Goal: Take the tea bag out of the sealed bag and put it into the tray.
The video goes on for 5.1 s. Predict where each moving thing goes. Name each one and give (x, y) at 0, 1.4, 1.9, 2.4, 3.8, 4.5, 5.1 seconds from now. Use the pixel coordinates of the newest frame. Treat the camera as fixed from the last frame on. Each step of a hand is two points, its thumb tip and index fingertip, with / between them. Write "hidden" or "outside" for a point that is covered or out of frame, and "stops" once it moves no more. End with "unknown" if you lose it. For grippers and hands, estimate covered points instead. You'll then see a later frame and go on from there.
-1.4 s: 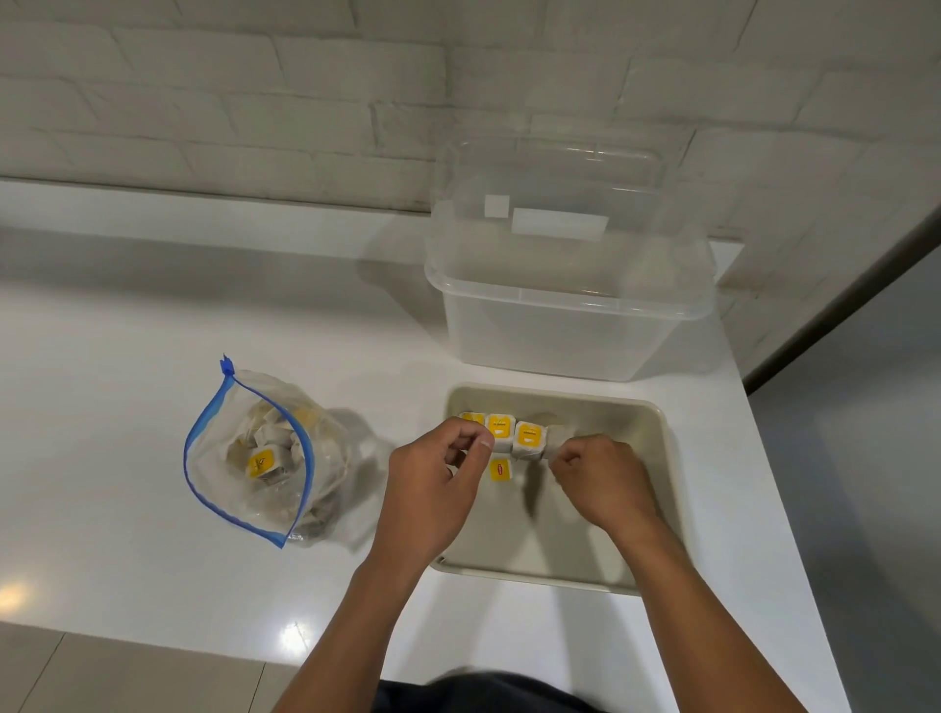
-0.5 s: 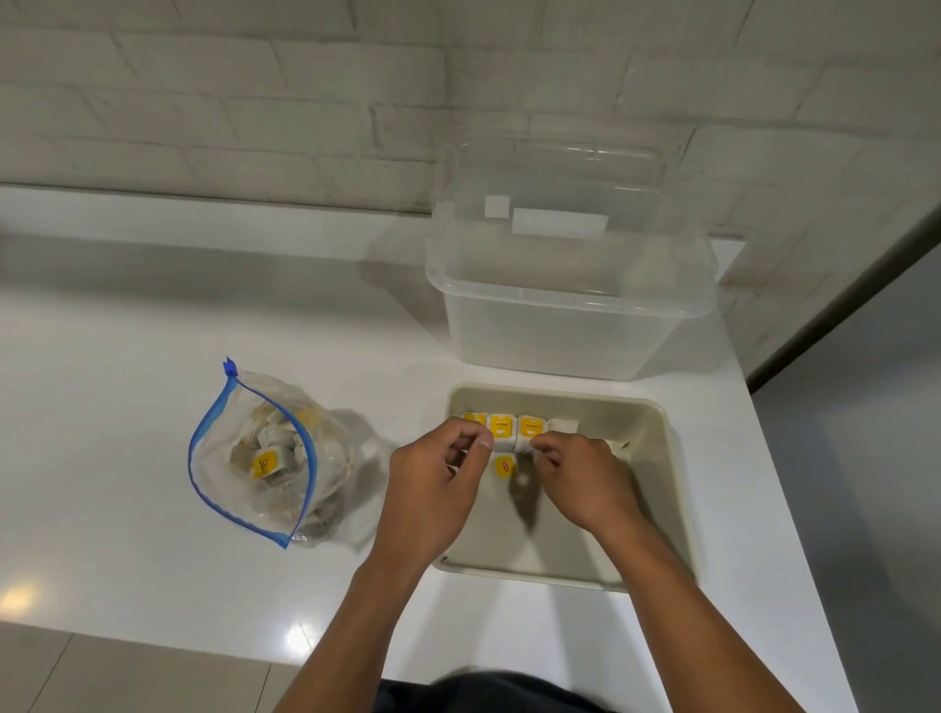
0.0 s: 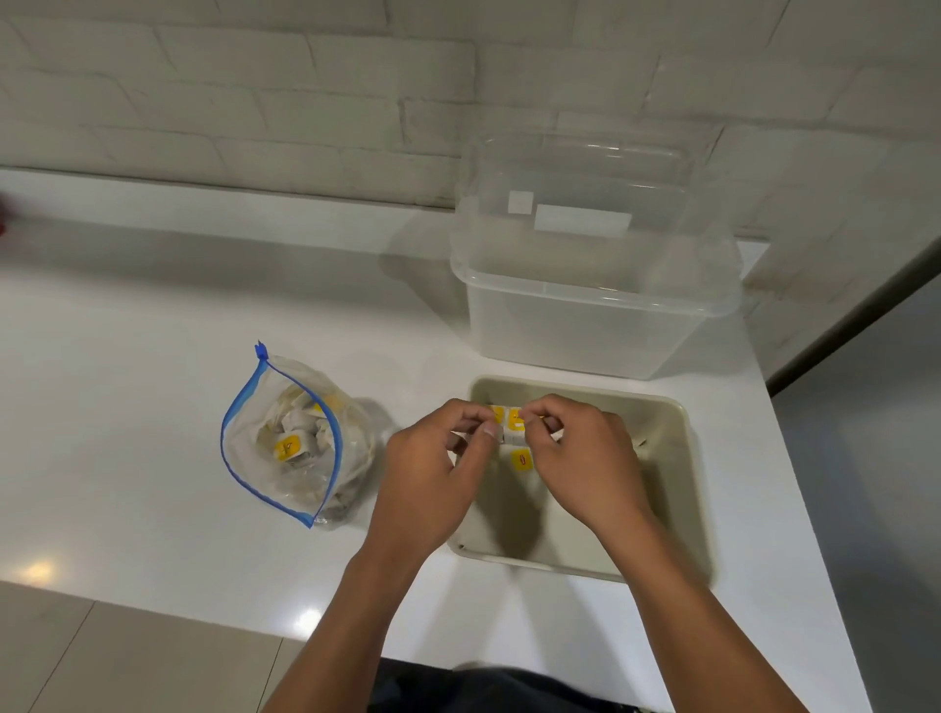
clear zip bag with blue seal: (301, 441) (288, 445) stops
tea bag with yellow tag: hidden (276, 448) (270, 444) (239, 453) (203, 422) (407, 412) (511, 422)
tea bag with yellow tag: hidden hidden hidden hidden hidden (449, 427) (598, 441)
left hand: (490, 423)/(499, 424) (214, 455)/(233, 417) (222, 461)/(231, 416) (230, 466)/(242, 440) (180, 420)/(182, 418) (392, 403)/(401, 387) (495, 414)/(499, 414)
right hand: (532, 414)/(520, 421) (294, 454)/(287, 458) (281, 440)/(283, 451) (239, 446)/(241, 455) (272, 434)/(252, 435) (488, 420)/(468, 411) (612, 437)/(607, 449)

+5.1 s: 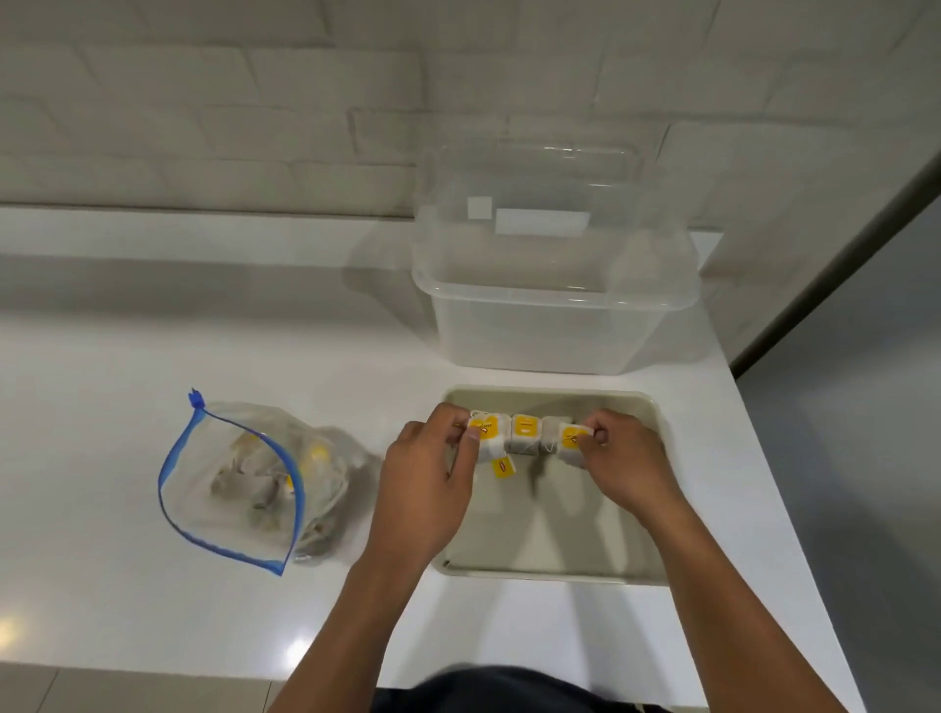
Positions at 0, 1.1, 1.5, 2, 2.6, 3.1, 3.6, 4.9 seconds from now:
tea bag with yellow tag: (487, 434) (500, 452) (501, 453) (500, 454) (502, 455) (501, 454) (531, 449) (616, 449)
left hand: (469, 427)/(473, 427) (486, 446)/(491, 446) (487, 449)/(492, 449) (485, 451)/(490, 451) (489, 451)/(494, 453) (487, 450)/(490, 451) (519, 446)/(523, 447) (604, 435)/(607, 437)
right hand: (588, 437)/(584, 449) (603, 455)/(608, 438) (590, 463)/(597, 460) (587, 458)/(593, 471) (603, 461)/(597, 443) (598, 453)/(596, 448) (616, 466)/(602, 440) (668, 450)/(668, 433)

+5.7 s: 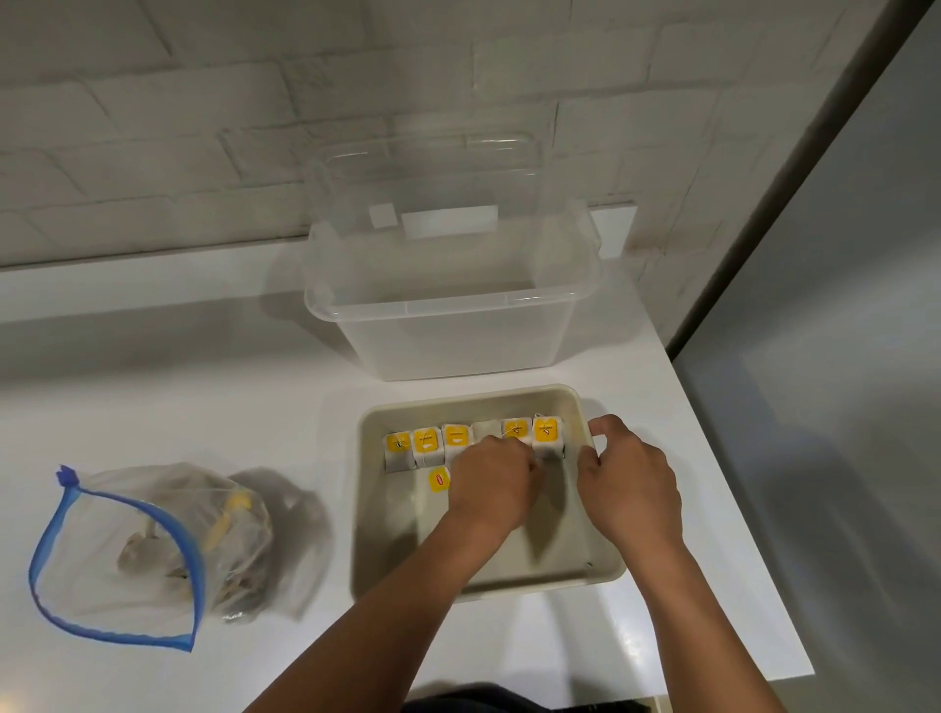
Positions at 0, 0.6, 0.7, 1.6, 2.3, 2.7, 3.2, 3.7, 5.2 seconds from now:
clear zip bag with blue seal: (156, 553) (156, 553) (156, 553) (156, 553) (156, 553) (151, 560) (160, 564) (162, 564) (185, 566)
left hand: (535, 455)/(520, 465) (541, 486)/(552, 453) (542, 489)/(554, 450) (477, 451)/(481, 438) (100, 591)/(95, 563) (93, 616)/(90, 545) (81, 617)/(72, 533) (84, 614)/(74, 537) (101, 607)/(102, 617)
right hand: (589, 441)/(589, 427) (590, 440)/(589, 426) (591, 442)/(588, 426) (493, 435)/(492, 441) (123, 581)/(98, 585) (167, 580)/(152, 585) (163, 560)/(166, 557) (173, 551)/(171, 547) (213, 543)/(181, 567)

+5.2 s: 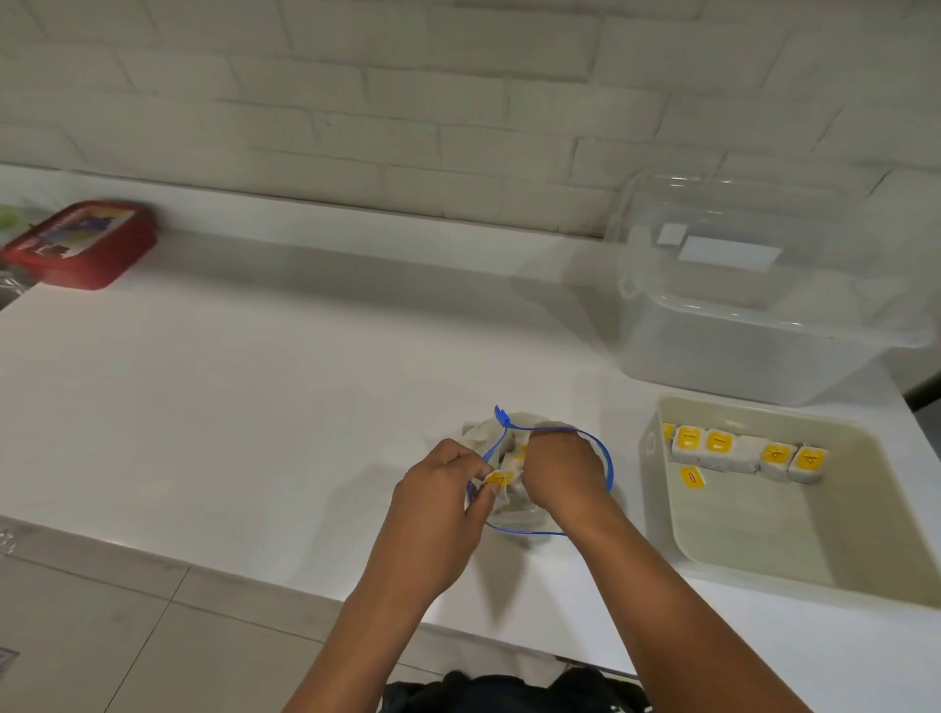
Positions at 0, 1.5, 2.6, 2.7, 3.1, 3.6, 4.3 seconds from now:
clear zip bag with blue seal: (522, 473) (529, 481) (568, 477) stops
tea bag with yellow tag: (497, 482) (499, 482) (518, 414) (544, 407) (661, 368) (721, 406) (706, 426)
tea bag with dangling yellow tag: hidden (525, 466) (589, 400) (614, 396) (800, 349) (816, 422) (687, 455)
left hand: (497, 479)/(494, 487) (496, 483)/(497, 489) (518, 412)/(524, 416) (546, 407)/(549, 414) (664, 362)/(664, 386) (723, 400)/(727, 414) (710, 424)/(714, 438)
right hand: (543, 462)/(540, 470) (525, 465)/(525, 472) (589, 400)/(586, 393) (610, 397)/(601, 381) (770, 361)/(761, 349) (784, 422)/(784, 426) (684, 457)/(686, 467)

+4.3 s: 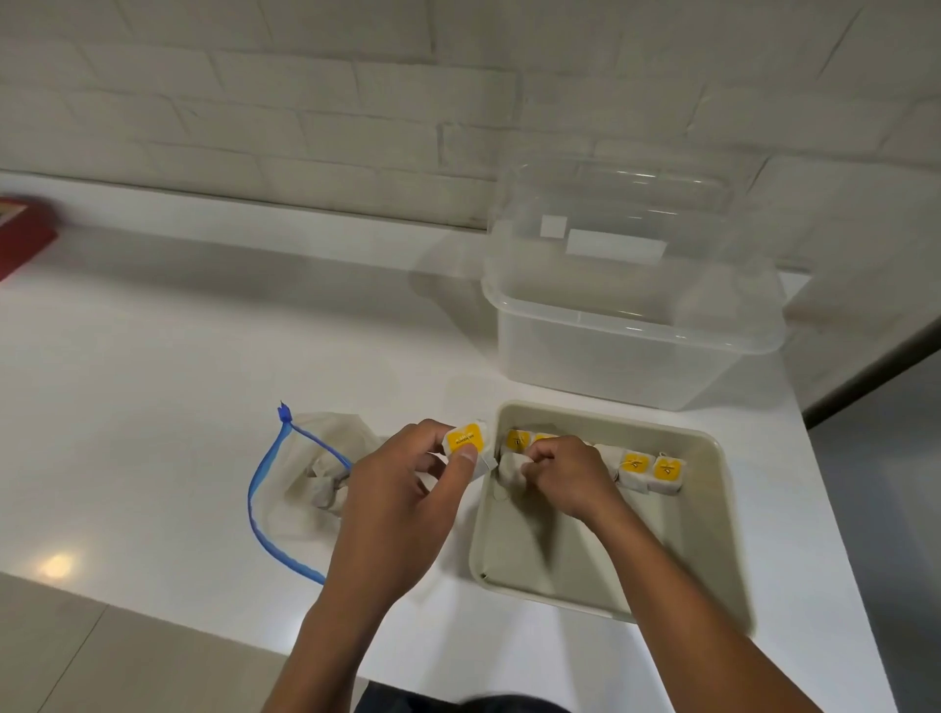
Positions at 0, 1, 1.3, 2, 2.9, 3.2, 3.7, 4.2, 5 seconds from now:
tea bag with yellow tag: (469, 447) (478, 449) (478, 450) (493, 458) (546, 470) (543, 463) stops
left hand: (471, 445)/(470, 461) (481, 446)/(481, 461) (480, 449)/(482, 465) (496, 456)/(489, 476) (494, 490)/(470, 431) (486, 502)/(488, 453) (488, 501)/(493, 458) (485, 493)/(491, 462) (284, 483)/(292, 453)
right hand: (529, 467)/(526, 479) (519, 453)/(535, 474) (520, 452)/(549, 477) (542, 465)/(548, 496) (561, 478)/(563, 484) (561, 472)/(552, 482) (572, 478)/(557, 490) (565, 472)/(547, 485) (314, 471)/(285, 466)

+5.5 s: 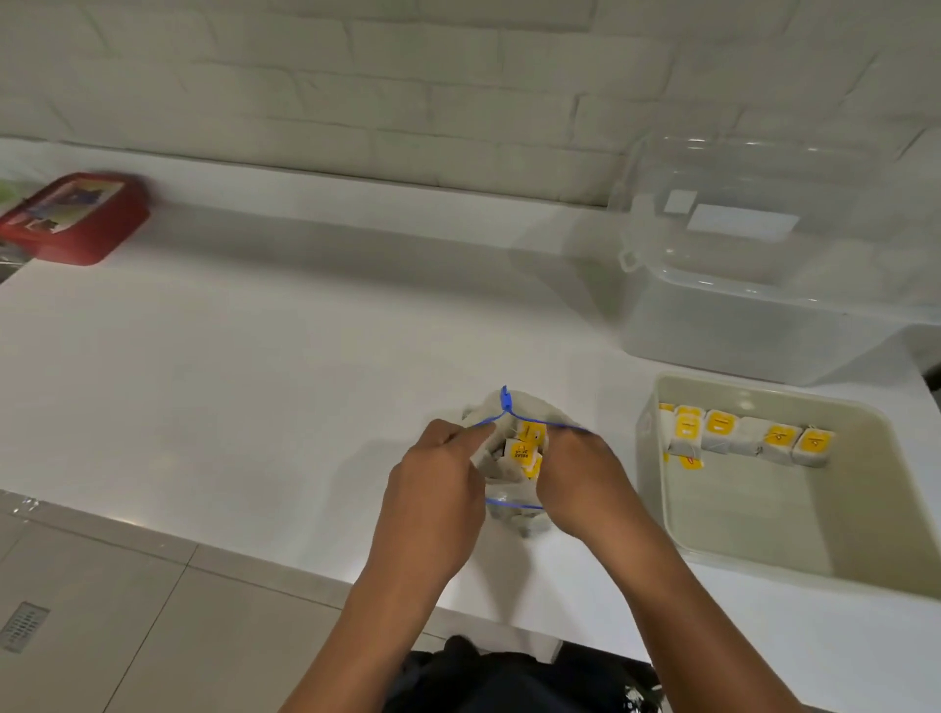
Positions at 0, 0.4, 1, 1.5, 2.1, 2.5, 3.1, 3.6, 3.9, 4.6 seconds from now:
tea bag with yellow tag: (534, 468) (528, 475) (517, 489) (519, 488) (586, 462) (715, 421) (745, 450) (731, 455) (738, 457) (732, 447)
tea bag with yellow tag: (516, 456) (508, 456) (509, 454) (489, 459) (544, 426) (691, 428) (747, 446) (707, 463) (715, 464) (712, 470)
left hand: (459, 468)/(498, 419) (481, 464)/(501, 407) (497, 481)/(500, 431) (489, 469)/(505, 452) (524, 417)/(541, 414) (660, 424)/(682, 429) (758, 446)/(754, 450) (701, 465)/(720, 436) (710, 466)/(726, 437) (708, 470)/(722, 445)
right hand: (560, 466)/(543, 453) (524, 454)/(523, 465) (506, 449)/(500, 443) (501, 451)/(502, 429) (581, 434)/(572, 405) (723, 413)/(721, 386) (750, 454)/(743, 451) (732, 445)/(713, 442) (739, 452)/(726, 438) (745, 433)/(735, 432)

